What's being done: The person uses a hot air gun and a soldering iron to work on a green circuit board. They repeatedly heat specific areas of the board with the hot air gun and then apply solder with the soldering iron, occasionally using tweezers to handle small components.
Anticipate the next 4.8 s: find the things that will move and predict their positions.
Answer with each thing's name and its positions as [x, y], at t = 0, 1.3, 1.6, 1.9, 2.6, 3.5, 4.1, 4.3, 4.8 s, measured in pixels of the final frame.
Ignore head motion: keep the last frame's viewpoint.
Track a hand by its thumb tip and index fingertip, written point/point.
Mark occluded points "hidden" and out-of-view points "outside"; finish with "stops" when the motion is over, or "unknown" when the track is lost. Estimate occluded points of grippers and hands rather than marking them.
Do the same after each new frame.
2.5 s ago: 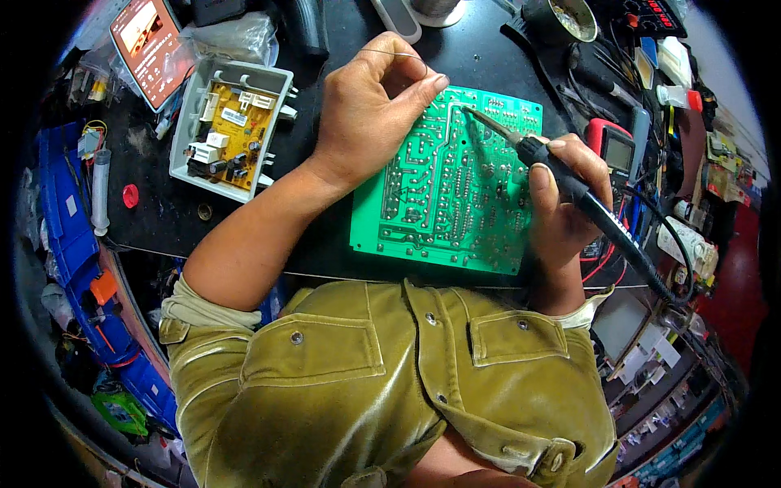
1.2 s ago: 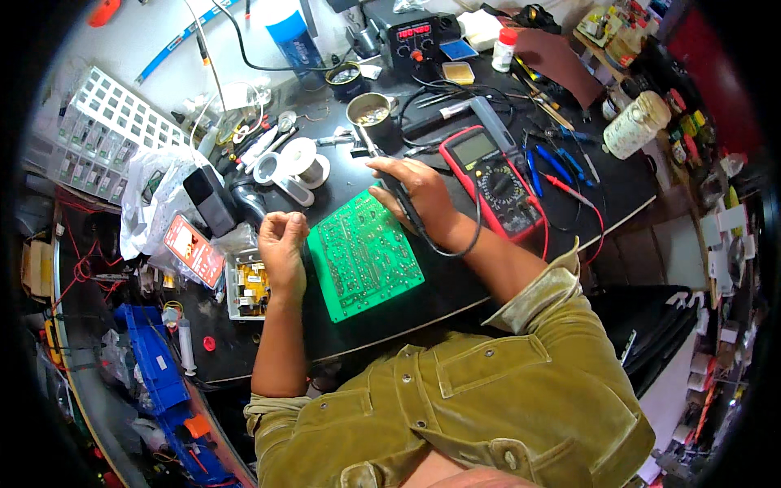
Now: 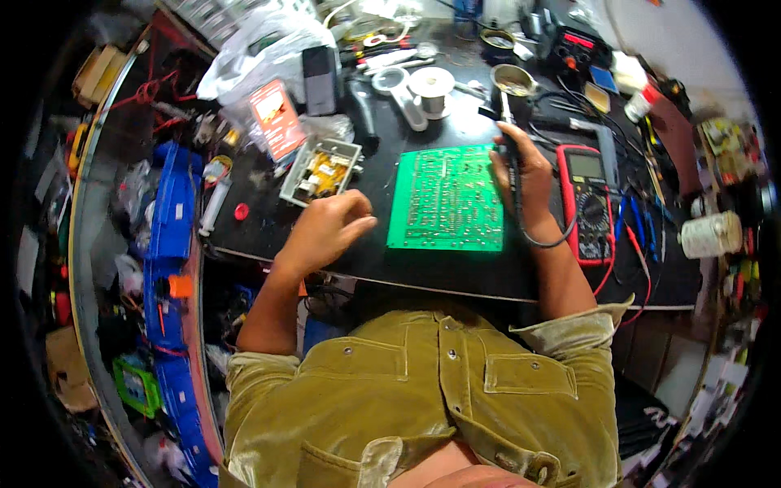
black soldering iron: [511, 159] [518, 156] [513, 151] [509, 154] [553, 156] [693, 232] [680, 217] [671, 211] [697, 240]
black hot air gun: hidden hidden hidden hidden hidden hidden [709, 120] [711, 109] [659, 14]
left hand: [371, 222]/[362, 217] [393, 220]/[389, 210] [386, 215]/[384, 206] [383, 214]/[381, 206] [423, 157]/[427, 150] [661, 169]/[650, 144] [685, 97]/[674, 102] [677, 72]/[668, 81] outside/[612, 27]
right hand: [495, 154]/[501, 126] [505, 150]/[516, 120] [501, 149]/[513, 120] [498, 150]/[510, 121] [531, 144]/[558, 119] [676, 253]/[697, 224] [659, 236]/[682, 207] [648, 226]/[675, 201] [658, 261]/[699, 236]

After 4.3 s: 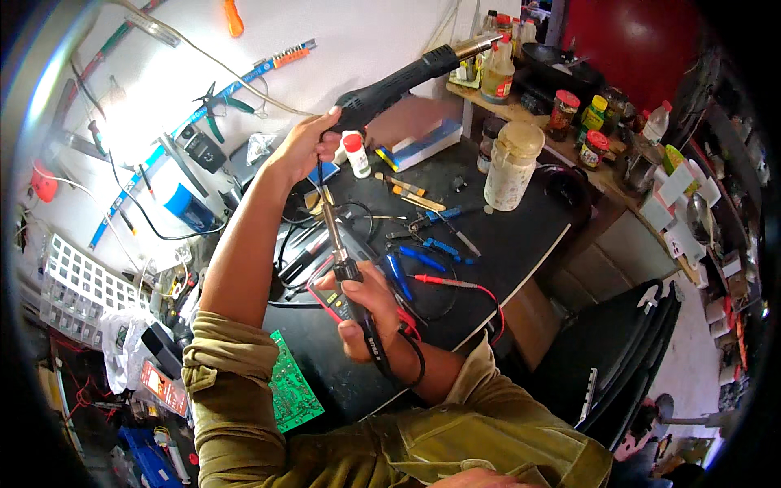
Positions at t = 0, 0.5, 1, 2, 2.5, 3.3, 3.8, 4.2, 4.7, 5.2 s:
black soldering iron: [351, 287] [342, 320] [382, 398] [414, 343] [247, 303] [261, 304] [237, 321] [236, 340] [253, 330] [255, 322]
black hot air gun: [393, 87] [272, 89] [164, 129] [233, 168] [232, 266] [218, 286] [214, 332] [217, 337] [216, 318] [219, 317]
left hand: [335, 107]/[337, 125] [228, 132]/[254, 157] [143, 140]/[163, 137] [139, 160]/[153, 154] [145, 225]/[149, 209] [204, 289]/[220, 261] [193, 296]/[200, 288] [197, 297]/[213, 290] [210, 299]/[212, 288] [201, 294]/[214, 287]
right hand: [339, 325]/[341, 281] [331, 368]/[326, 327] [355, 388]/[356, 347] [360, 312]/[391, 296] [225, 321]/[217, 297] [225, 306]/[235, 289] [212, 332]/[212, 307] [212, 344]/[211, 323] [225, 340]/[229, 310] [230, 334]/[233, 305]

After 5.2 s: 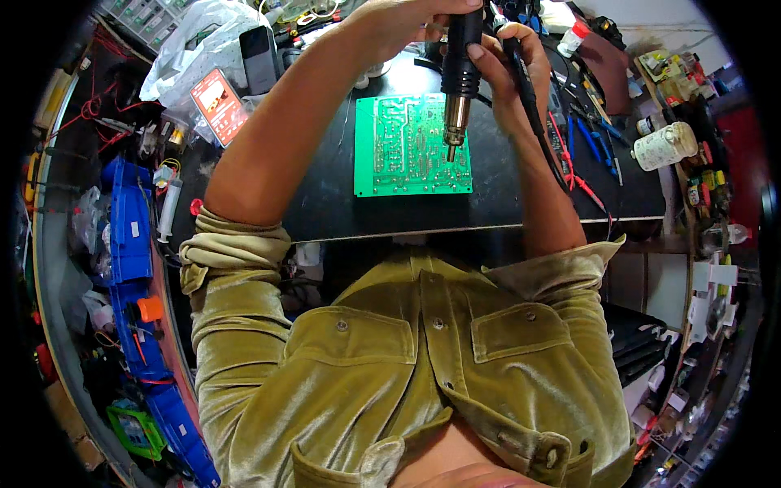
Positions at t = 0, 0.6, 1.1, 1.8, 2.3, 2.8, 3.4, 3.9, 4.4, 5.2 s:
black soldering iron: [515, 61] [514, 64] [515, 64] [519, 68] [520, 71] [536, 63] [536, 67] [505, 84] [511, 83] [514, 85]
black hot air gun: [464, 30] [466, 24] [465, 29] [466, 41] [473, 24] [491, 17] [491, 31] [453, 35] [450, 36] [400, 22]
left hand: outside/[474, 8] [471, 6]/[475, 7] [472, 21]/[475, 15] [481, 9]/[471, 11] [486, 28]/[484, 13] [467, 7]/outside [497, 3]/[501, 11] [466, 12]/[470, 14] outside/[471, 4] outside
right hand: [470, 49]/[497, 32] [471, 52]/[498, 39] [467, 52]/[496, 38] [483, 46]/[503, 39] [478, 55]/[502, 46] [494, 38]/[514, 31] [506, 49]/[517, 41] [453, 71]/[493, 59] [458, 73]/[493, 59] [464, 71]/[497, 61]

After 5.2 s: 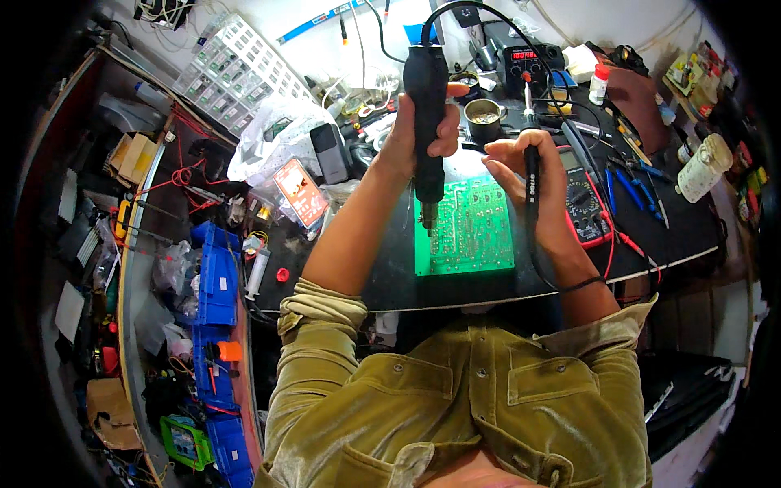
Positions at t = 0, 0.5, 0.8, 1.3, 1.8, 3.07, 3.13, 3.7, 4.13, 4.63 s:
black soldering iron: [532, 165] [531, 163] [532, 160] [535, 158] [526, 163] [526, 190] [524, 191] [515, 197] [513, 197] [508, 188]
black hot air gun: [428, 128] [423, 128] [433, 126] [429, 132] [415, 137] [430, 147] stops
left hand: [392, 96]/[466, 91] [375, 89]/[468, 100] [394, 103]/[478, 115] [421, 72]/[458, 94] [399, 63]/[423, 86] [405, 63]/[411, 76] [406, 64]/[411, 77] [412, 66]/[422, 83] [426, 68]/[430, 85] [426, 67]/[427, 89]
right hand: [488, 161]/[514, 146] [489, 161]/[513, 146] [492, 157]/[514, 142] [496, 151]/[514, 137] [494, 156]/[508, 145] [524, 182]/[517, 178] [521, 183]/[516, 178] [508, 191]/[505, 187] [501, 193]/[499, 187] [491, 186]/[492, 183]

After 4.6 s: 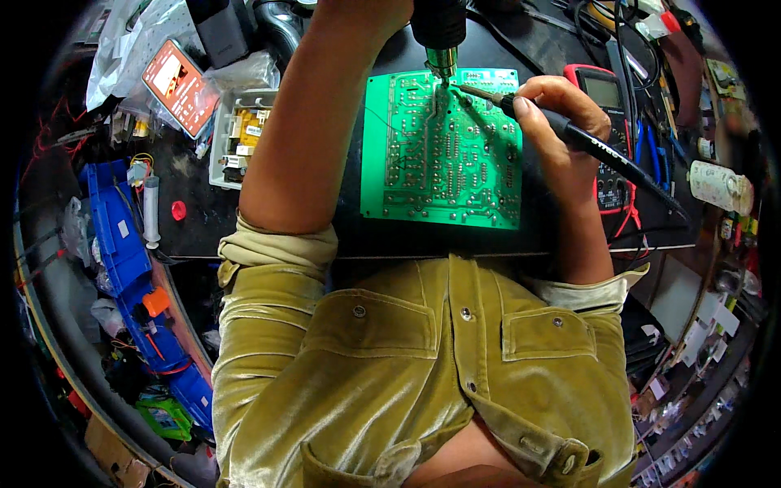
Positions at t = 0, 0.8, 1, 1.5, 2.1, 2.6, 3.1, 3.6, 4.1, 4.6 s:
black soldering iron: [545, 118] [542, 115] [541, 115] [539, 115] [585, 108] [582, 94] [583, 96] [586, 83] [587, 79] [575, 78]
black hot air gun: [439, 16] [438, 14] [422, 14] [424, 13] outside outside outside outside outside outside
right hand: [516, 101]/[520, 98] [513, 99]/[515, 95] [511, 100]/[513, 95] [509, 101]/[510, 96] [583, 90]/[579, 79] [562, 81]/[576, 57] [561, 82]/[575, 60] [566, 76]/[580, 52] [571, 73]/[582, 48] [517, 62]/[541, 32]

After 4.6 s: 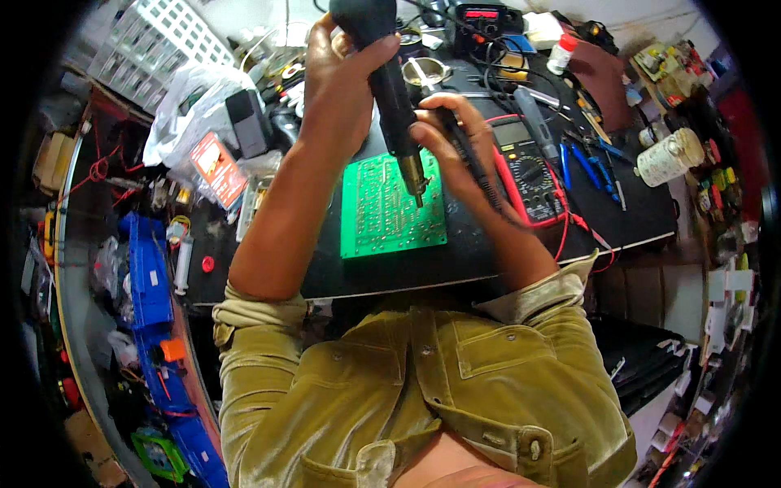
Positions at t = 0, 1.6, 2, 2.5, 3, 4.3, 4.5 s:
black soldering iron: [451, 126] [460, 128] [457, 129] [465, 126] [470, 124] [462, 133] [463, 133]
black hot air gun: [384, 79] [414, 80] [411, 85] [420, 83] [408, 76] [451, 68] [455, 68]
left hand: [389, 39]/[360, 15] [418, 97]/[431, 63] [414, 98]/[428, 64] [423, 93]/[436, 63] [411, 71]/[415, 45] [452, 97]/[431, 40] [451, 96]/[434, 34]
right hand: [409, 130]/[423, 106] [423, 132]/[439, 108] [420, 137]/[437, 110] [432, 128]/[439, 106] [440, 120]/[445, 102] [428, 143]/[435, 106] [431, 140]/[437, 105]

